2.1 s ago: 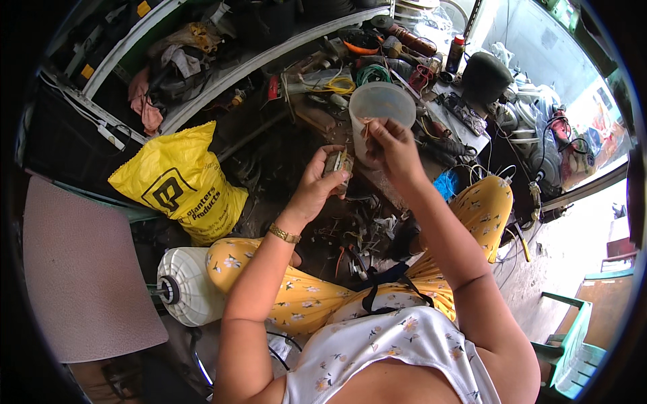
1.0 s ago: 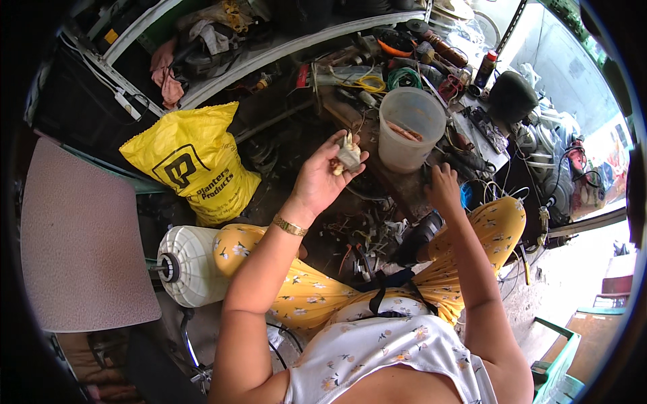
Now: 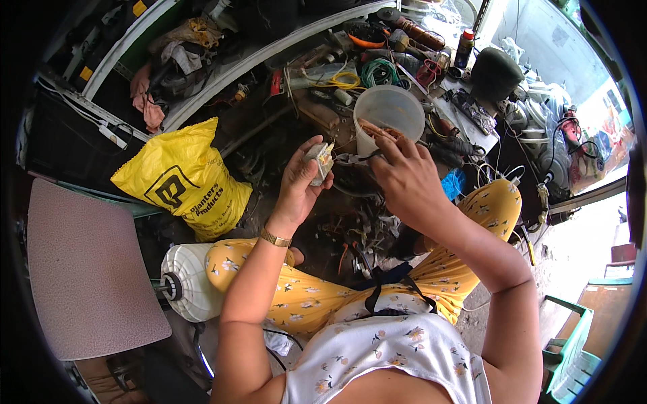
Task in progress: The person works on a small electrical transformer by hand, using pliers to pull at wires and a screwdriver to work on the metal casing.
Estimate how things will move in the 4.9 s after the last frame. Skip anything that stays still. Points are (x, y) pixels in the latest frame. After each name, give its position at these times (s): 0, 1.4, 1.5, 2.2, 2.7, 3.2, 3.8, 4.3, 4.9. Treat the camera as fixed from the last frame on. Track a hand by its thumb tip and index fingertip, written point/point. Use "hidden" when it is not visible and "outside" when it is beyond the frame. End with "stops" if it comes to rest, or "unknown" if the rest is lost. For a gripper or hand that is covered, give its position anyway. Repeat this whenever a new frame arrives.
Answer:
small metal transformer: (318, 163) (295, 160) (296, 161) (296, 162) (303, 160) (297, 159) (296, 167) stops
dark-handled pliers: (364, 161) (339, 147) (338, 148) (334, 148) (334, 142) (327, 139) (374, 165) (336, 168) (331, 159)
left hand: (311, 162)/(324, 139) (265, 157)/(297, 134) (267, 157)/(298, 134) (276, 156)/(298, 138) (272, 153)/(302, 141) (304, 164)/(297, 141) (279, 160)/(293, 150) (276, 166)/(289, 153) (276, 164)/(286, 153)
right hand: (389, 179)/(383, 165) (360, 161)/(359, 151) (356, 160)/(357, 150) (354, 171)/(356, 162) (356, 157)/(354, 146) (347, 155)/(346, 148) (384, 180)/(378, 172) (361, 185)/(359, 177) (329, 172)/(331, 170)

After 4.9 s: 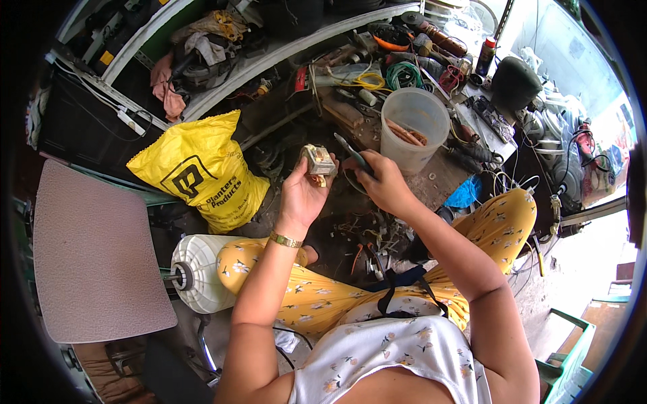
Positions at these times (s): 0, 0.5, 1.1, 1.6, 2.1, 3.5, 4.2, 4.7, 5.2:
small metal transformer: (319, 163) (310, 174) (306, 171) (306, 174) (305, 169) (332, 167) (329, 172) (326, 169) (337, 172)
dark-handled pliers: (357, 158) (359, 175) (339, 177) (335, 178) (368, 186) (377, 179) (368, 192) (381, 195) (372, 205)
left hand: (301, 158)/(312, 148) (290, 153)/(301, 158) (280, 159)/(289, 147) (286, 164)/(293, 155) (283, 161)/(292, 153) (335, 181)/(321, 141) (330, 165)/(322, 151) (342, 174)/(331, 156) (349, 186)/(332, 158)
right hand: (354, 170)/(356, 169) (374, 194)/(371, 182) (350, 199)/(349, 180) (345, 193)/(346, 185) (379, 200)/(370, 192) (396, 203)/(389, 186) (383, 214)/(378, 197) (392, 217)/(385, 196) (380, 228)/(365, 208)

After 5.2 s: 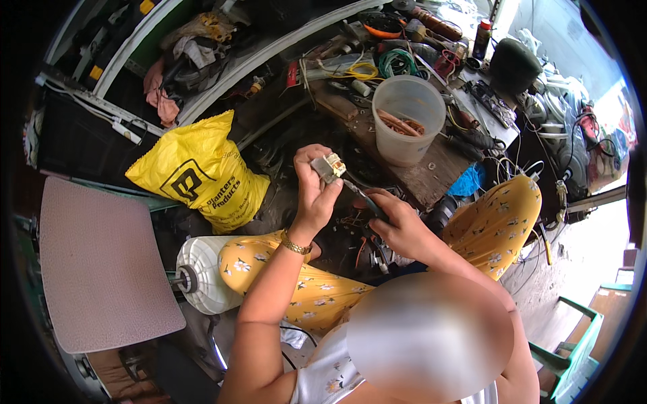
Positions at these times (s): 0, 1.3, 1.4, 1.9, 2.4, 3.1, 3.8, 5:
small metal transformer: (329, 168) (309, 181) (311, 180) (309, 177) (309, 174) (329, 190) (323, 181) (326, 185)
dark-handled pliers: (367, 200) (343, 183) (343, 182) (338, 182) (336, 192) (351, 211) (367, 191) (345, 188)
left hand: (341, 182)/(323, 154) (283, 174)/(297, 169) (285, 174)/(296, 169) (290, 166)/(297, 165) (292, 163)/(298, 163) (330, 177)/(334, 183) (310, 169)/(320, 168) (308, 176)/(318, 175)
right hand: (377, 223)/(361, 203) (354, 204)/(352, 192) (354, 202)/(352, 191) (348, 195)/(347, 190) (342, 213)/(342, 204) (357, 229)/(353, 223) (379, 210)/(373, 194) (345, 194)/(351, 184)

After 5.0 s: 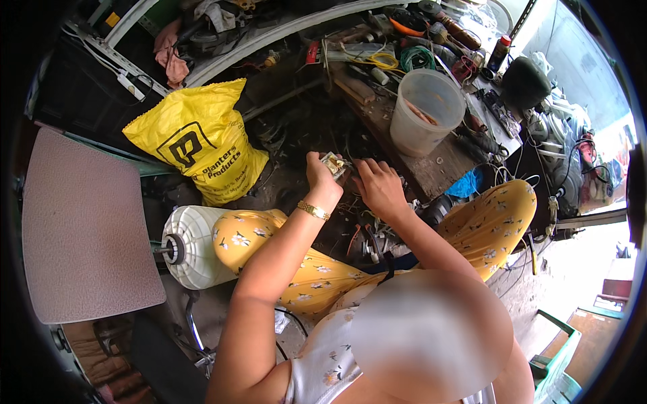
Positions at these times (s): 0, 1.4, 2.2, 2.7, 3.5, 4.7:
dark-handled pliers: (355, 169) (395, 182) (367, 174) (379, 174) (365, 170) (366, 153)
left hand: (315, 154)/(326, 154) (317, 137)/(321, 138) (328, 136)/(329, 138) (325, 137)/(325, 138) (333, 149)/(330, 149) (336, 139)/(337, 145)
right hand: (355, 175)/(362, 166) (397, 196)/(403, 189) (377, 191)/(371, 189) (392, 197)/(390, 188) (378, 190)/(380, 185) (354, 171)/(370, 165)

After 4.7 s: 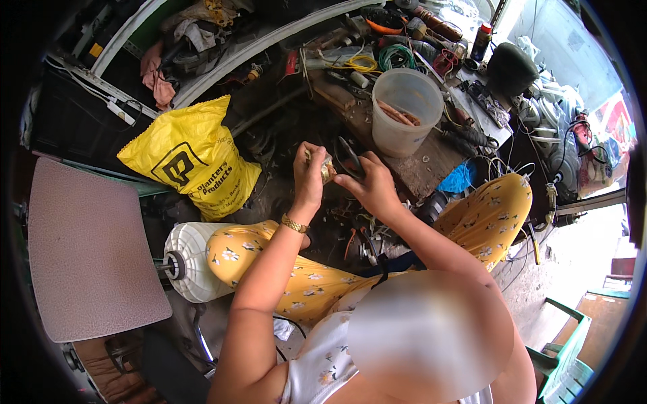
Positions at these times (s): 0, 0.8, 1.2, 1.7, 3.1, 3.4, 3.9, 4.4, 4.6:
small metal transformer: (325, 167) (324, 170) (329, 174) (322, 166) (318, 151) (310, 150) (301, 150) (306, 155) (312, 159)
dark-handled pliers: (350, 160) (361, 157) (353, 168) (345, 172) (435, 103) (445, 85) (351, 173) (340, 162) (344, 165)
left hand: (318, 148)/(321, 154) (307, 141)/(318, 153) (317, 143)/(325, 158) (319, 142)/(321, 152) (306, 122)/(321, 128) (292, 126)/(304, 131) (276, 132)/(286, 137) (288, 139)/(293, 142) (298, 145)/(301, 146)
right hand: (339, 179)/(355, 171) (379, 171)/(369, 154) (366, 180)/(362, 172) (354, 192)/(356, 190) (451, 111)/(446, 108) (465, 96)/(459, 91) (367, 192)/(359, 175) (358, 185)/(354, 174) (361, 187)/(357, 178)

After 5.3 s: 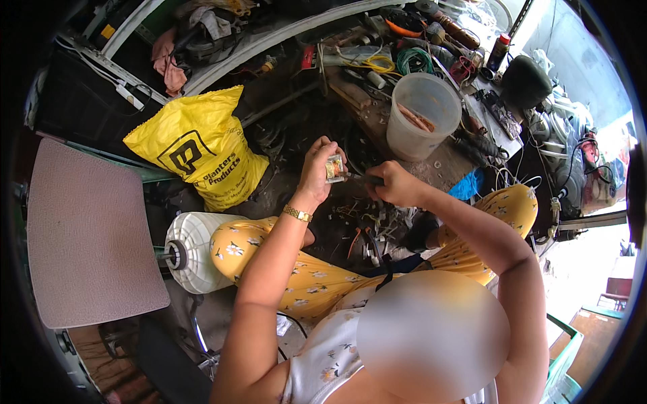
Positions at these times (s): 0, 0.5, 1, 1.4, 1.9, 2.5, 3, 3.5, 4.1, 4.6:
small metal transformer: (336, 168) (332, 170) (344, 180) (342, 178) (345, 176) (337, 169) (295, 167) (318, 143) (305, 125) (330, 127)
dark-handled pliers: (369, 181) (381, 168) (369, 168) (369, 169) (370, 172) (364, 175) (415, 188) (443, 84) (404, 86) (355, 107)
clump of copper winding: hidden hidden hidden hidden hidden (347, 161) (401, 171) hidden hidden hidden
left hand: (333, 142)/(332, 151) (328, 145)/(334, 155) (340, 147)/(350, 163) (339, 146)/(348, 162) (328, 143)/(341, 158) (334, 142)/(336, 154) (286, 150)/(288, 157) (301, 129)/(316, 129) (276, 118)/(299, 118) (307, 122)/(335, 122)
right hand: (375, 192)/(373, 194) (397, 186)/(391, 172) (387, 174)/(380, 157) (387, 178)/(382, 163) (384, 180)/(382, 167) (368, 185)/(369, 178) (406, 197)/(407, 189) (461, 93)/(460, 86) (396, 101)/(391, 94) (340, 124)/(350, 117)

